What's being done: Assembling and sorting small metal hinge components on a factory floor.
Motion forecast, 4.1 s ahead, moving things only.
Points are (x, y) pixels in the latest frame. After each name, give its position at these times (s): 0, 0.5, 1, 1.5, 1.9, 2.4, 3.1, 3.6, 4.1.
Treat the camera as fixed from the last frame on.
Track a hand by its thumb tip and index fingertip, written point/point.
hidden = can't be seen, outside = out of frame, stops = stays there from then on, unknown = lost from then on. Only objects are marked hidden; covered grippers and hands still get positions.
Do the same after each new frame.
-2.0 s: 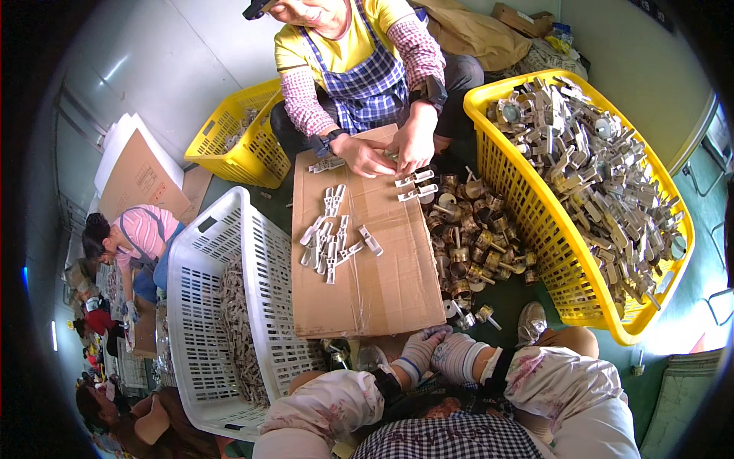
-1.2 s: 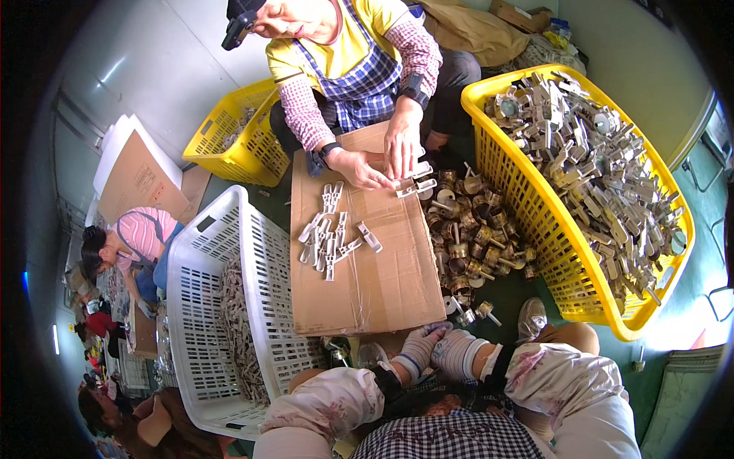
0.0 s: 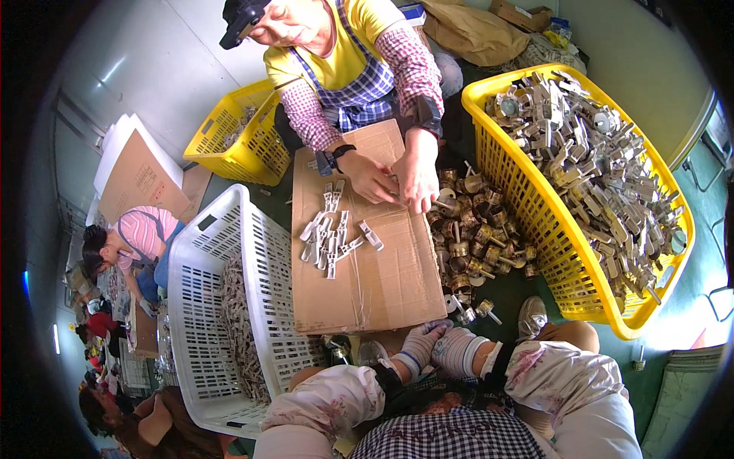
roll of clear tape: (438, 328) (437, 329) (434, 329) (434, 335) (436, 336) (436, 343) (435, 393) (432, 375) (427, 343)
small dark cutter: hidden hidden hidden (464, 358) (470, 365) (470, 363) (471, 350) (484, 336) (473, 334)
left hand: (439, 326)/(445, 323) (440, 325)/(446, 322) (437, 324)/(442, 321) (435, 319)/(438, 315) (430, 316)/(433, 310) (430, 319)/(426, 317) (422, 388)/(430, 360) (418, 346)/(430, 346) (435, 340)/(428, 323)
right hand: (435, 361)/(432, 354) (442, 358)/(435, 352) (446, 363)/(445, 354) (474, 360)/(481, 346) (478, 369)/(486, 353) (478, 368)/(488, 348) (485, 354)/(490, 339) (491, 344)/(494, 327) (481, 340)/(474, 329)

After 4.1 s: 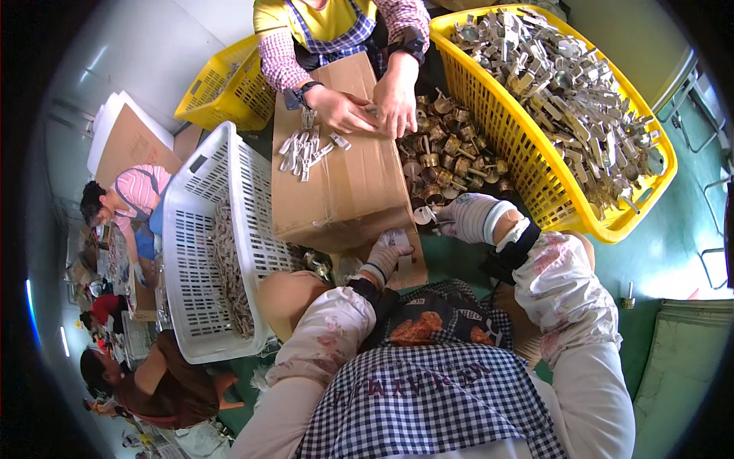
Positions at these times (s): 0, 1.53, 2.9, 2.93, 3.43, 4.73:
roll of clear tape: (399, 249) (402, 270) (366, 184) stops
left hand: (406, 245)/(399, 230) (403, 248)/(407, 247) (357, 160)/(368, 158) (359, 160)/(370, 159) (360, 154)/(372, 155) (361, 153)/(374, 154)
right hand: (444, 230)/(437, 221) (420, 231)/(417, 221) (398, 269)/(398, 269) (397, 267)/(397, 267) (390, 260)/(397, 259) unknown

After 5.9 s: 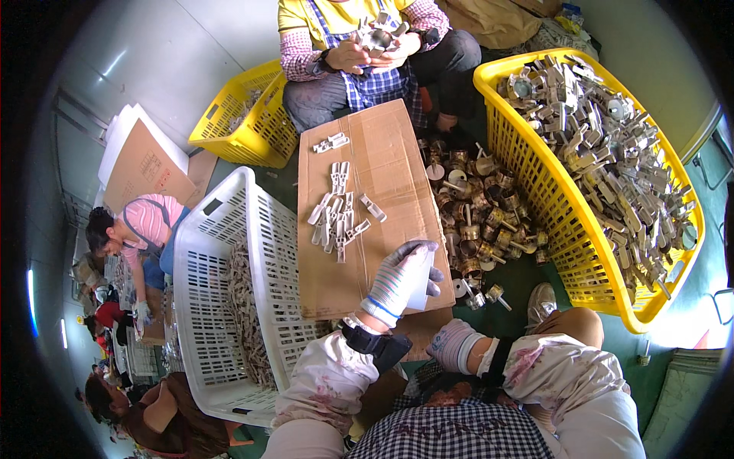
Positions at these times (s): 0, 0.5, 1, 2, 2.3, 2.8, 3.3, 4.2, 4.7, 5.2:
roll of clear tape: (419, 279) (418, 278) (418, 278) (406, 236) (409, 231) (408, 226) (403, 222) (435, 344) (434, 331) (439, 326)
right hand: (443, 359)/(438, 355) (438, 355)/(436, 351) (439, 353)/(435, 350) (444, 355)/(442, 353) (441, 355)/(439, 352) (443, 356)/(443, 355) (444, 355)/(443, 355) (486, 367)/(484, 363) (487, 363)/(486, 360) (461, 355)/(461, 353)

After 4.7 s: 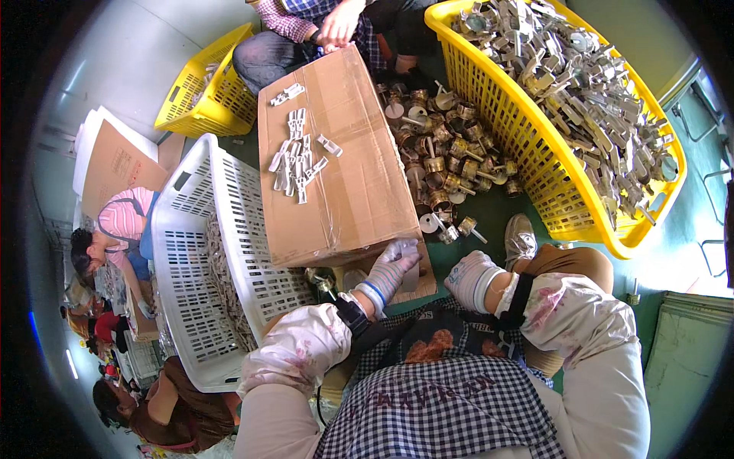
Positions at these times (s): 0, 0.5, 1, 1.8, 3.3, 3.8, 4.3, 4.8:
roll of clear tape: (405, 264) (410, 260) (406, 254) (409, 250) hidden (409, 248) stops
right hand: (465, 294)/(463, 291) (435, 286)/(435, 285) (412, 293)/(413, 281) (412, 293)/(416, 282) stops

